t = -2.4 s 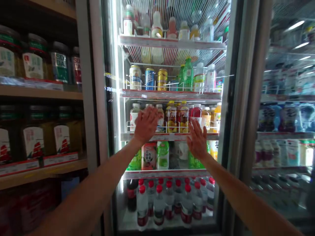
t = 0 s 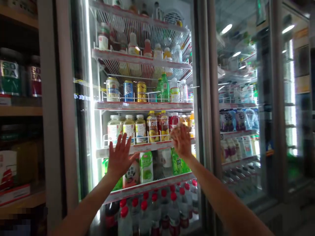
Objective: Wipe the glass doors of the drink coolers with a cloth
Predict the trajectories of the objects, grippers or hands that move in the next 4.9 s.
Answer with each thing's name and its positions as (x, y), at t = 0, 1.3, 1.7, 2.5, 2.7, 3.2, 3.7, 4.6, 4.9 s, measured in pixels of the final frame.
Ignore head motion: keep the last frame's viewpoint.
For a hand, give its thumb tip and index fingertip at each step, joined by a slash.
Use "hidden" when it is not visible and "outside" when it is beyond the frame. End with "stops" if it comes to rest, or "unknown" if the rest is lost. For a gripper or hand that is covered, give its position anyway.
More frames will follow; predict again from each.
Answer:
small pale patterned cloth: (179, 132) (191, 145) (178, 150) (161, 162) (163, 163) (152, 171) (142, 191) (94, 190) (122, 153)
left hand: (139, 152)/(131, 137) (137, 163)/(131, 149) (136, 172)/(132, 157) (135, 179)/(131, 163) (131, 186)/(130, 170) (125, 188)/(125, 172) (112, 195)/(110, 178) (76, 211)/(69, 191) (89, 208)/(84, 188)
right hand: (173, 140)/(171, 131) (180, 151)/(184, 140) (174, 157)/(173, 147) (159, 172)/(157, 161) (163, 174)/(160, 164) (153, 180)/(147, 171) (144, 195)/(133, 191) (99, 195)/(85, 190) (121, 170)/(112, 161)

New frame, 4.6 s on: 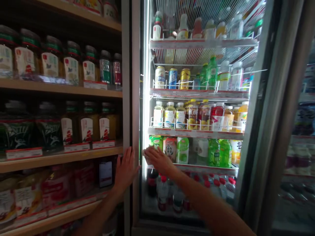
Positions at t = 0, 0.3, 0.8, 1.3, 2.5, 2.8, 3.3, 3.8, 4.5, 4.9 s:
small pale patterned cloth: (149, 154) (168, 132) (198, 146) (210, 158) (242, 147) (213, 164) (200, 145) (191, 135) (165, 155) (153, 149)
left hand: (138, 163)/(135, 150) (146, 164)/(142, 150) (173, 170)/(170, 154) (191, 171)/(189, 155) (199, 170)/(197, 155) (190, 167)/(188, 153) (175, 159)/(173, 145) (163, 157)/(162, 144) (147, 157)/(145, 144) (139, 154)/(137, 141)
right hand: (152, 159)/(144, 152) (167, 145)/(161, 137) (195, 155)/(191, 146) (209, 163)/(206, 154) (234, 155)/(236, 145) (211, 166)/(206, 157) (196, 154)/(194, 141) (187, 146)/(184, 137) (164, 157)/(157, 151) (152, 151)/(145, 146)

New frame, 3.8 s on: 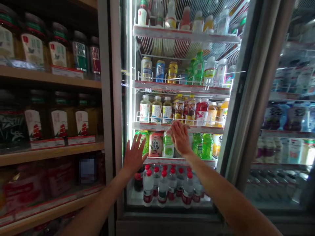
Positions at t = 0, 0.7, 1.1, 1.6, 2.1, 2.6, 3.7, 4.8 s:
small pale patterned cloth: (175, 130) (149, 149) (137, 144) (139, 144) (173, 123) (190, 109) (193, 104) (156, 112)
left hand: (147, 152)/(146, 139) (130, 152)/(129, 139) (122, 149)/(119, 136) (120, 147)/(118, 134) (145, 134)/(144, 120) (161, 126)/(160, 113) (155, 115)/(149, 100) (141, 115)/(138, 102)
right hand: (171, 140)/(168, 131) (148, 151)/(140, 145) (135, 145)/(128, 141) (138, 146)/(131, 142) (170, 130)/(165, 123) (185, 121)/(182, 111) (190, 110)/(191, 99) (158, 113)/(151, 105)

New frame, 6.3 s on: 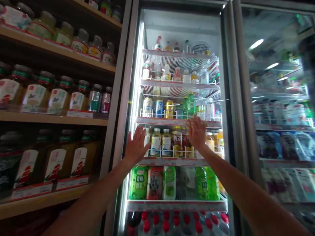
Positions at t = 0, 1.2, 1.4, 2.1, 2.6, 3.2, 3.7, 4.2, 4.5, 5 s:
small pale patterned cloth: (195, 125) (193, 153) (220, 153) (192, 164) (183, 171) (165, 186) (174, 168) (155, 171) (158, 167) (146, 159)
left hand: (149, 142)/(146, 130) (167, 159)/(162, 143) (165, 165)/(162, 149) (160, 173)/(156, 157) (155, 183)/(152, 166) (154, 192)/(156, 175) (176, 180)/(176, 170) (155, 183)/(156, 173) (158, 174)/(160, 166) (148, 172)/(151, 163)
right hand: (191, 128)/(190, 120) (190, 158)/(187, 149) (210, 156)/(212, 147) (191, 170)/(189, 158) (184, 179)/(181, 168) (164, 191)/(159, 179) (188, 170)/(190, 157) (190, 167)/(190, 155) stops

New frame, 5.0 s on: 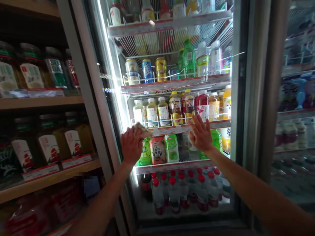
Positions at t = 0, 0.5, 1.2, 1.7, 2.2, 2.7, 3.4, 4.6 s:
small pale patterned cloth: (139, 132) (132, 103) (104, 40) (122, 11) outside outside outside outside
left hand: (144, 144)/(145, 135) (138, 114)/(137, 103) (118, 57)/(111, 40) (130, 22)/(123, 7) (146, 5)/outside outside outside outside
right hand: (189, 132)/(188, 120) (186, 127)/(184, 115) (177, 13)/outside (197, 13)/outside (198, 15)/outside outside outside outside

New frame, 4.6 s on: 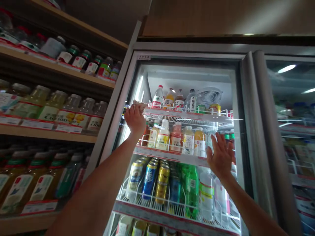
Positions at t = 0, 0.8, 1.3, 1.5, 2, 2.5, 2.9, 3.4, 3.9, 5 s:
small pale patterned cloth: (138, 107) (172, 132) (154, 134) (133, 128) (142, 135) (164, 142) (191, 140) (183, 155) (183, 158) (231, 180)
left hand: (146, 113)/(146, 105) (166, 138)/(170, 129) (151, 141)/(153, 132) (138, 137)/(137, 128) (143, 143)/(144, 133) (168, 151)/(158, 134) (155, 156)/(146, 138) (155, 156)/(147, 139) (153, 162)/(147, 145) (153, 165)/(148, 149)
right hand: (208, 147)/(212, 135) (209, 147)/(212, 135) (209, 148)/(212, 137) (209, 148)/(212, 137) (210, 148)/(212, 137) (170, 151)/(168, 138) (189, 146)/(191, 136) (182, 163)/(183, 151) (180, 165)/(182, 154) (216, 182)/(224, 172)

